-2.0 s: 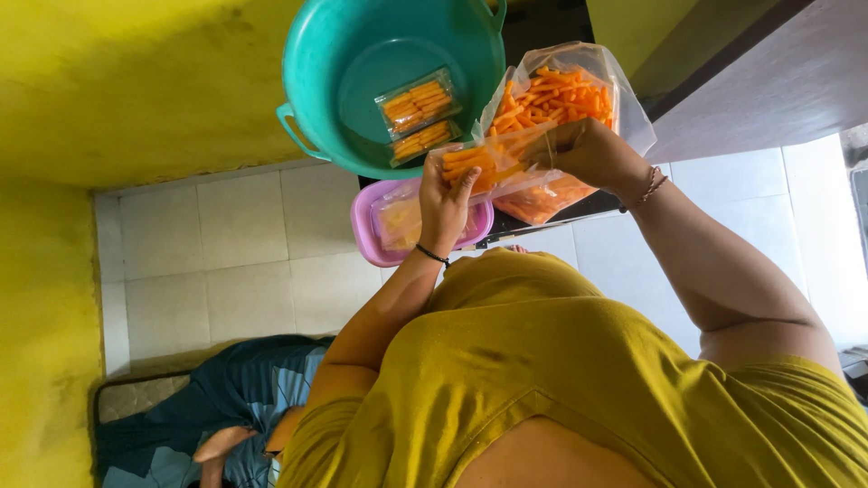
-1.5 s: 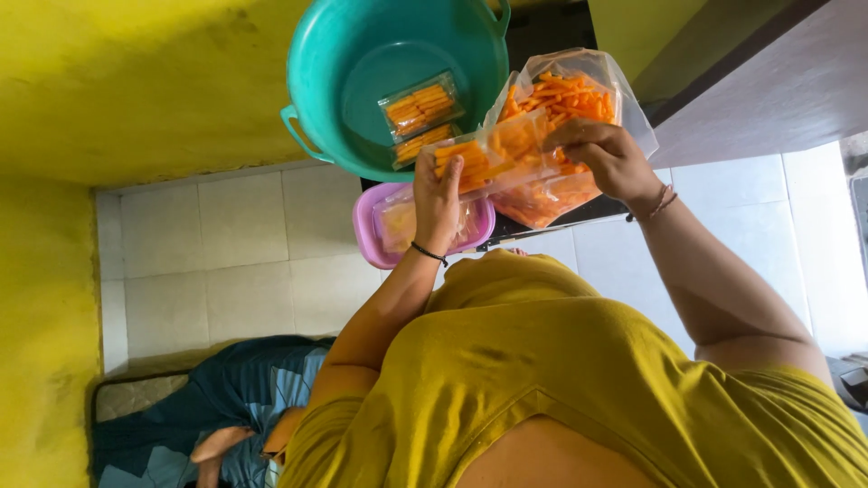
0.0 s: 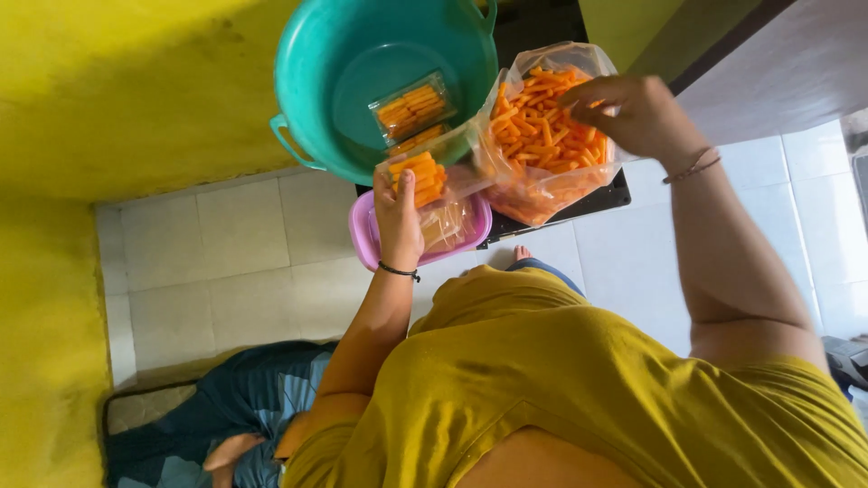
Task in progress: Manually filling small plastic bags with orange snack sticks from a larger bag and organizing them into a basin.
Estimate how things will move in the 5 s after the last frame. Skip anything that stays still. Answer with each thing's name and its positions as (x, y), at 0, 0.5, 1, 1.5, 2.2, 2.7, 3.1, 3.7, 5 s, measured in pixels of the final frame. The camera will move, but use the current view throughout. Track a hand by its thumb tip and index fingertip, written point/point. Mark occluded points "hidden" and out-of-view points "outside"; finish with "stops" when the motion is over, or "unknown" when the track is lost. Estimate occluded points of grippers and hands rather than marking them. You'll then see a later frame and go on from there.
small clear plastic snack bag: (434, 171) (448, 137) (479, 131) (500, 136) (505, 125) (527, 113) (520, 113) (453, 135) (504, 126)
orange snack sticks: hidden hidden (573, 84) (560, 102) hidden hidden hidden hidden hidden
left hand: (406, 170)/(405, 158) (437, 160)/(424, 143) (474, 157)/(445, 142) (495, 157)/(472, 137) (493, 140)/(481, 131) (510, 126)/(498, 111) (502, 128)/(481, 122) (443, 140)/(425, 135) (491, 131)/(474, 126)
right hand: (572, 113)/(560, 104) (549, 141)/(548, 113) (599, 81)/(592, 69) (566, 111)/(557, 102) (575, 131)/(516, 125) (597, 108)/(544, 127) (618, 96)/(543, 111) (550, 108)/(543, 99) (570, 111)/(571, 95)

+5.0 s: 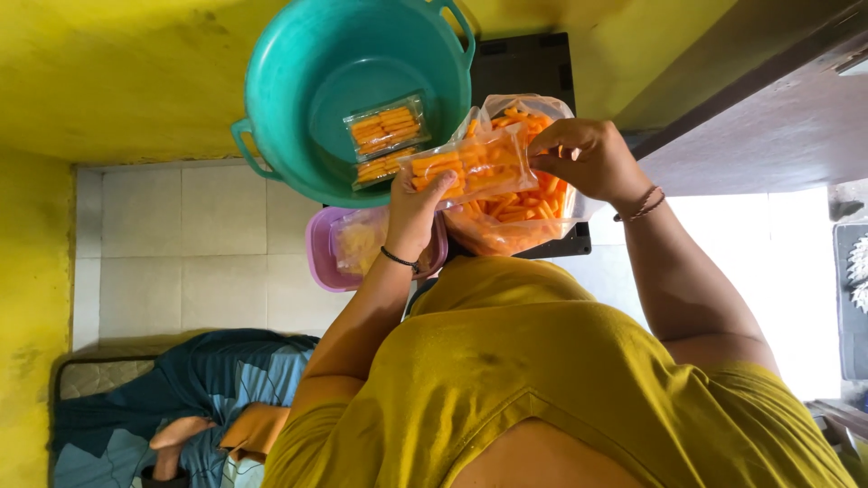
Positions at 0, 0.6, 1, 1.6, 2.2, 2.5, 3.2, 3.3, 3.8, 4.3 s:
small clear plastic snack bag: (468, 167) (448, 165) (364, 144) (418, 159) (456, 181) (466, 184) (473, 188) stops
orange snack stick: hidden hidden hidden (516, 159) (503, 174) hidden hidden hidden hidden hidden
left hand: (453, 171)/(439, 162) (433, 170)/(419, 161) (344, 152)/(330, 149) (396, 159)/(386, 150) (437, 184)/(428, 173) (451, 186)/(442, 174) (460, 184)/(448, 173) (456, 184)/(445, 174) (452, 180)/(442, 172) (459, 184)/(447, 173)
right hand: (528, 166)/(530, 151) (533, 139)/(531, 130) (531, 183)/(541, 175) (531, 161)/(528, 147) (516, 176)/(519, 161) (511, 179)/(516, 171) (523, 193)/(500, 198) (526, 192)/(506, 201) (534, 188)/(511, 199) (535, 192)/(512, 207)

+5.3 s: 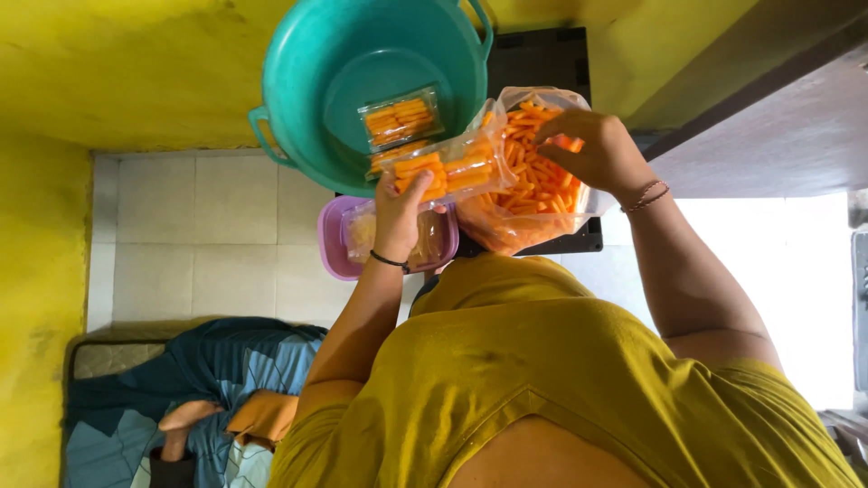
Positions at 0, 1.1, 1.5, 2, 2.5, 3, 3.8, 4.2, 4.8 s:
small clear plastic snack bag: (448, 168) (449, 160) (473, 163) (476, 164) (448, 159) (448, 156) (482, 164) (470, 164) (454, 154)
left hand: (430, 168)/(422, 160) (433, 154)/(427, 150) (455, 163)/(445, 157) (461, 163)/(451, 156) (426, 152)/(419, 151) (428, 148)/(421, 149) (466, 158)/(456, 159) (449, 158)/(442, 159) (430, 148)/(424, 153)
right hand: (538, 151)/(538, 140) (563, 156)/(559, 139) (538, 151)/(542, 135) (530, 146)/(535, 145) (526, 150)/(526, 141) (542, 160)/(537, 136) (536, 151)/(540, 141) (523, 150)/(521, 143) (515, 185)/(529, 175)

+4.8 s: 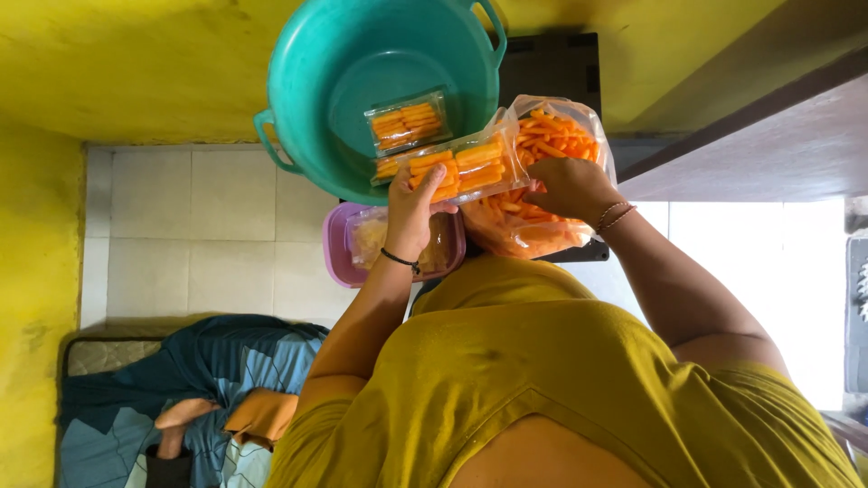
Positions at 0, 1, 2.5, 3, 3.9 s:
small clear plastic snack bag: (464, 167) (486, 168) (483, 174) (488, 175) (469, 161)
left hand: (441, 161)/(433, 164) (465, 166)/(456, 166) (462, 172)/(453, 169) (462, 171)/(457, 168) (443, 153)/(438, 155)
right hand: (523, 195)/(537, 185) (557, 165)/(565, 153) (525, 171)/(539, 155) (542, 165)/(544, 162) (526, 204)/(536, 197)

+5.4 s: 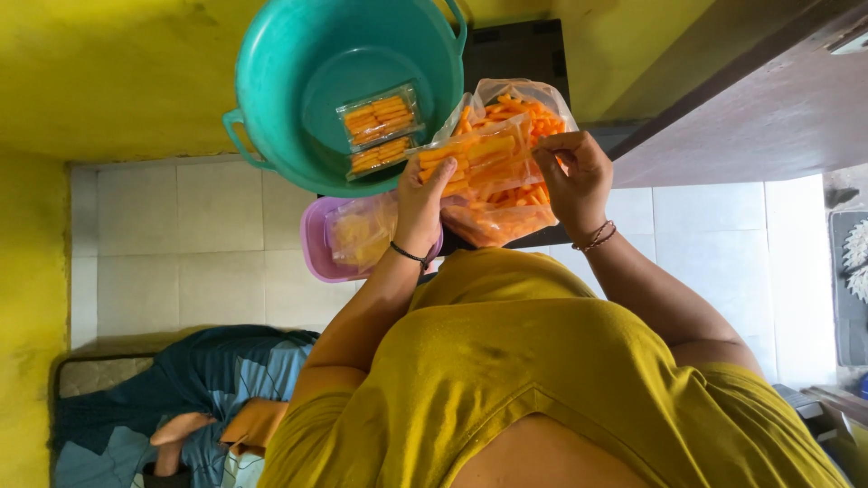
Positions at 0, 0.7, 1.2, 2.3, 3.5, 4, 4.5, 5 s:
small clear plastic snack bag: (475, 159) (443, 154) (430, 152) (454, 161) (464, 158) (468, 160) (452, 157) (437, 162)
left hand: (453, 157)/(445, 152) (418, 148)/(411, 152) (405, 149)/(400, 151) (435, 162)/(422, 158) (446, 159)/(436, 156) (451, 161)/(441, 155) (433, 156)/(422, 151) (418, 161)/(406, 154)
right hand: (540, 148)/(545, 144) (525, 148)/(523, 139) (524, 194)/(519, 185) (539, 134)/(542, 128) (551, 142)/(522, 147) (564, 135)/(521, 146) (538, 128)/(531, 110) (528, 162)/(534, 144)

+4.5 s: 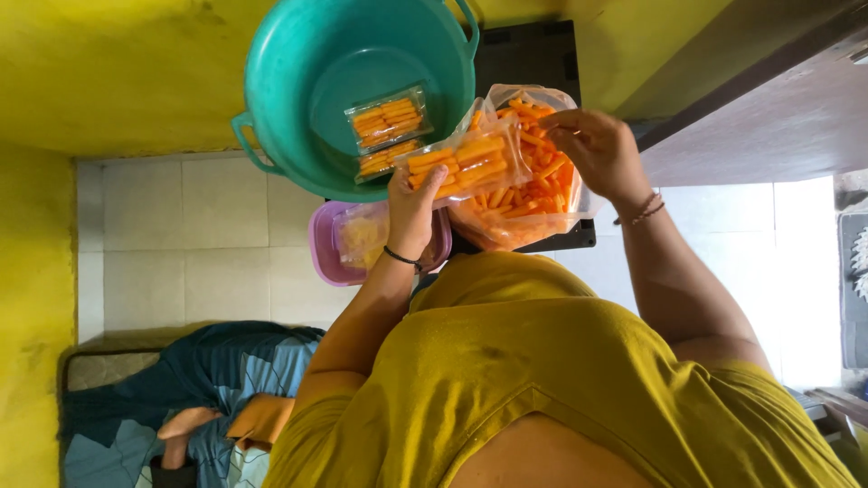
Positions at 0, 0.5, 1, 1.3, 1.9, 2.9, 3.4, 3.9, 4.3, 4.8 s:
small clear plastic snack bag: (462, 163) (448, 168) (469, 170) (481, 169) (482, 171) (482, 171) (447, 166) (443, 171) (455, 167) (469, 176)
orange snack stick: hidden hidden hidden hidden hidden hidden hidden (526, 167) (533, 149) (517, 161)
left hand: (444, 162)/(432, 156) (428, 167)/(416, 159) (450, 172)/(436, 163) (468, 170)/(453, 160) (470, 170)/(455, 162) (463, 172)/(449, 163) (425, 165)/(411, 157) (424, 167)/(410, 162) (435, 166)/(422, 159) (464, 178)/(447, 166)
right hand: (552, 134)/(545, 116) (539, 167)/(545, 148) (537, 159)/(537, 146) (546, 139)/(541, 158) (550, 145)/(547, 145) (554, 170)/(534, 156) (533, 152)/(532, 144) (539, 171)/(536, 146) (546, 158)/(552, 143) (535, 166)/(540, 150)

